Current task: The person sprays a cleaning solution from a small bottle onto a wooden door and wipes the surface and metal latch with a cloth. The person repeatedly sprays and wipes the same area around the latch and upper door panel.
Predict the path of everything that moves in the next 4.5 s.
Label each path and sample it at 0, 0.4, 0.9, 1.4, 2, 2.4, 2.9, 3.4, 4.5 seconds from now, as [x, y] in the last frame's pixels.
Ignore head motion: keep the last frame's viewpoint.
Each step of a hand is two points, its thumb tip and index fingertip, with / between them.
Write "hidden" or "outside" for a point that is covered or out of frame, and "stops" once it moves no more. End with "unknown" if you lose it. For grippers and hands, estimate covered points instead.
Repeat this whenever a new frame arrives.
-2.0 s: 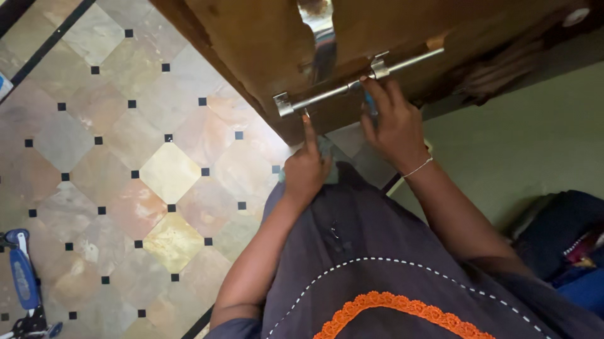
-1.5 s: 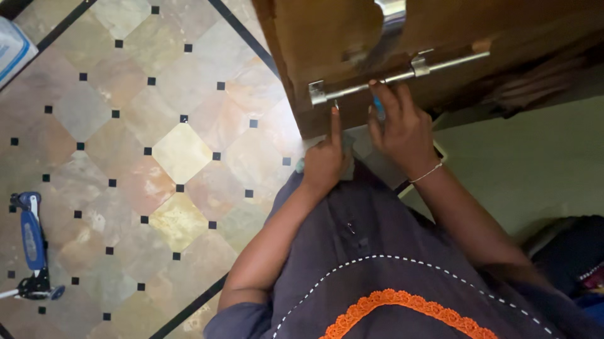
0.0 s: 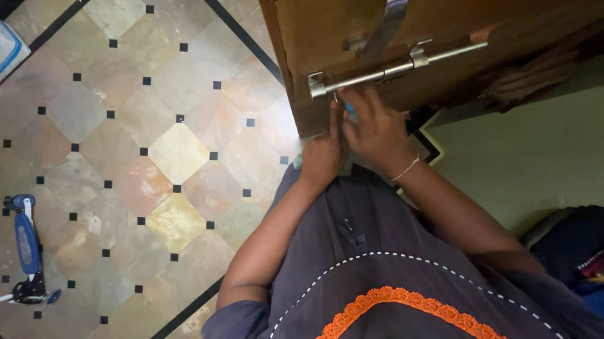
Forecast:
small clear spray bottle with blue cap: [351, 114] [368, 115] [364, 98] [353, 103] [356, 102] [371, 126] [375, 118] [368, 118] [347, 143]
pale green cloth: [344, 160] [345, 156] [346, 157] [345, 159] [346, 160] [365, 162] [371, 153] [358, 157] [440, 78]
left hand: [343, 142]/[328, 105] [345, 139]/[330, 99] [347, 150]/[327, 107] [347, 148]/[327, 107] [345, 145]/[325, 107] [372, 157]/[358, 113] [372, 125]/[363, 125] [363, 131]/[354, 113] [356, 123]/[342, 124]
right hand: [344, 119]/[344, 89] [359, 119]/[364, 94] [351, 112]/[348, 91] [344, 110]/[339, 94] [348, 117]/[343, 98] [364, 136]/[385, 99] [396, 121]/[419, 90] [366, 152]/[359, 141] [435, 92]/[438, 90]

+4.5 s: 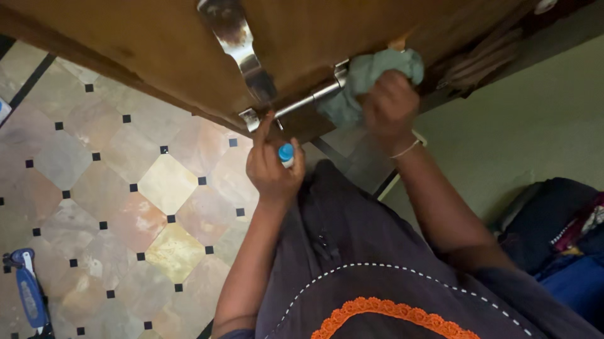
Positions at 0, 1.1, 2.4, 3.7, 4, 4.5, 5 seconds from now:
small clear spray bottle with blue cap: [287, 158] [294, 139] [267, 164] [260, 164] [274, 160] [269, 154] [273, 147]
pale green cloth: [368, 80] [399, 84] [304, 98] [296, 106] [294, 98] [326, 90] [343, 114]
left hand: [292, 137]/[278, 141] [289, 135]/[283, 141] [274, 145]/[268, 150] [270, 149]/[262, 155] [280, 149]/[269, 150] [270, 144]/[261, 143] [276, 136]/[267, 133]
right hand: [368, 94]/[368, 92] [408, 90]/[411, 73] [280, 128]/[273, 120] [286, 135]/[274, 123] [264, 120]/[256, 103] [325, 106]/[324, 102] [340, 109]/[372, 89]

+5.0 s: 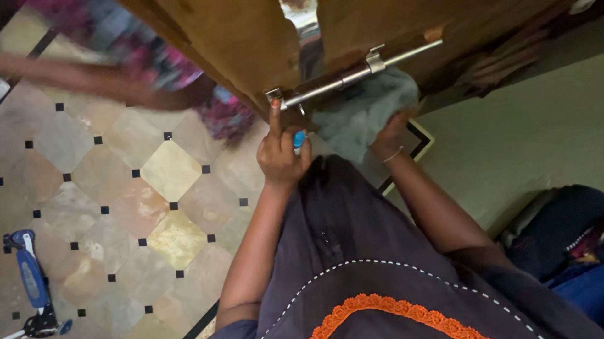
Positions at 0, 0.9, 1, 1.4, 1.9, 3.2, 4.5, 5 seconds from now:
pale green cloth: [366, 111] [342, 116] [343, 116] [343, 125] [390, 112] [377, 105] [285, 56] [290, 102]
wooden door with metal latch and handle: [359, 45] [357, 50] [356, 51] [351, 50] [347, 39] [345, 22] outside outside
left hand: [302, 132]/[294, 128] [298, 132]/[289, 138] [299, 132]/[289, 135] [299, 128]/[291, 134] [299, 129]/[293, 130] [301, 133]/[293, 125] [310, 136]/[301, 118] [309, 142]/[301, 121]
right hand: [364, 105]/[399, 87] [353, 92]/[353, 86] [360, 90]/[355, 87] [349, 111]/[352, 110] [397, 119]/[410, 101] [385, 114]/[388, 99] [275, 89]/[269, 58] [279, 107]/[266, 95]

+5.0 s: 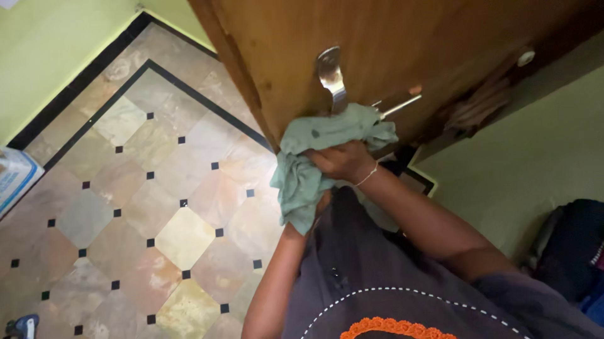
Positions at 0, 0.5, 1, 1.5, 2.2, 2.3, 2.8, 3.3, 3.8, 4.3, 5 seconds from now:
small clear spray bottle with blue cap: hidden hidden hidden hidden hidden hidden hidden [327, 250] [312, 238] [414, 201] [456, 229]
pale green cloth: [316, 146] [325, 165] [303, 192] [317, 229] [356, 312] [359, 314] [371, 306] [388, 298] outside [412, 335] [413, 330]
wooden door with metal latch and handle: [377, 61] [377, 78] [359, 80] [366, 118] [512, 245] [525, 254] [549, 283] [546, 270] [535, 255] [543, 259] [567, 273]
left hand: [330, 181]/[322, 164] [321, 192]/[313, 173] [313, 192]/[305, 173] [321, 227]/[296, 202] [352, 309]/[357, 292] [355, 321]/[359, 305] [349, 300]/[359, 293] [341, 257]/[336, 246] [328, 242]/[329, 239] [421, 216]/[447, 159] [458, 239]/[542, 201]
right hand: [307, 150]/[297, 142] [331, 168]/[317, 159] [323, 188]/[315, 181] [344, 236]/[343, 228] [390, 300]/[414, 292] [397, 299]/[421, 294] [421, 314]/[439, 311] [455, 325]/[469, 321] outside outside outside

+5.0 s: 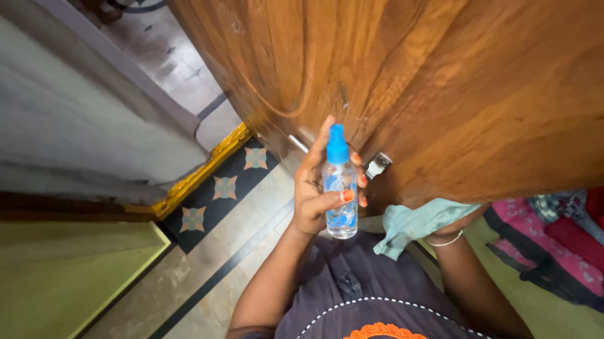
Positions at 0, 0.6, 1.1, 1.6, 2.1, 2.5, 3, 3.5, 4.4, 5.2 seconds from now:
small clear spray bottle with blue cap: [340, 188] [324, 210] [325, 188] [340, 187] [346, 201] [343, 210] [338, 207] [351, 224] [367, 225] [354, 225]
pale green cloth: [420, 221] [410, 222] [400, 219] [392, 219] [393, 218] [393, 217] [395, 217] [397, 217] [404, 215] [453, 226]
wooden door with metal latch and handle: [387, 94] [385, 101] [383, 104] [373, 110] [363, 120] [360, 126] [356, 132] [354, 130] [351, 127] [350, 136]
left hand: [348, 193]/[328, 114] [342, 225]/[318, 145] [345, 193]/[327, 140] [357, 192]/[351, 158] [353, 209]/[357, 177] [353, 217]/[351, 187] [348, 215]/[344, 186] [362, 226]/[363, 203] [377, 230]/[380, 205] [353, 233]/[361, 201]
right hand: [436, 187]/[464, 167] [430, 192]/[467, 178] [414, 191]/[457, 179] [403, 197]/[452, 188] [402, 199]/[454, 192] [400, 199]/[448, 193] [398, 199]/[447, 198] [405, 201]/[444, 189] [406, 198]/[444, 194] [439, 219]/[468, 213]

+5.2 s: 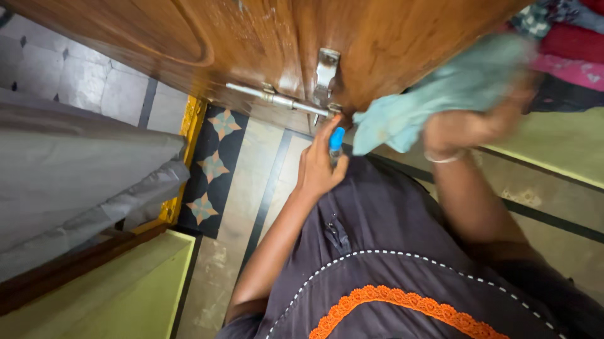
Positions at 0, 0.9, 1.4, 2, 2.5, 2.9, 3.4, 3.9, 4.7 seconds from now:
pale green cloth: [439, 94] [387, 73] [385, 95] [375, 102] [366, 81] [357, 86] [355, 99] [356, 105] [360, 111]
wooden door with metal latch and handle: [283, 49] [278, 56] [280, 55] [286, 40] [288, 36] [294, 35] [295, 42] [299, 42] [297, 52]
left hand: [340, 154]/[331, 118] [336, 157]/[339, 131] [340, 156]/[339, 133] [336, 160]/[340, 137] [336, 159]/[336, 135] [331, 159]/[335, 135] [332, 159]/[335, 135] [334, 160]/[334, 140] [334, 156]/[334, 141]
right hand: [421, 94]/[451, 71] [360, 88]/[352, 63] [342, 107]/[337, 89] [359, 121]/[356, 112] [314, 98]/[298, 67] [325, 102]/[310, 81] [320, 114]/[307, 106] [316, 114]/[303, 106] [336, 123]/[321, 106]

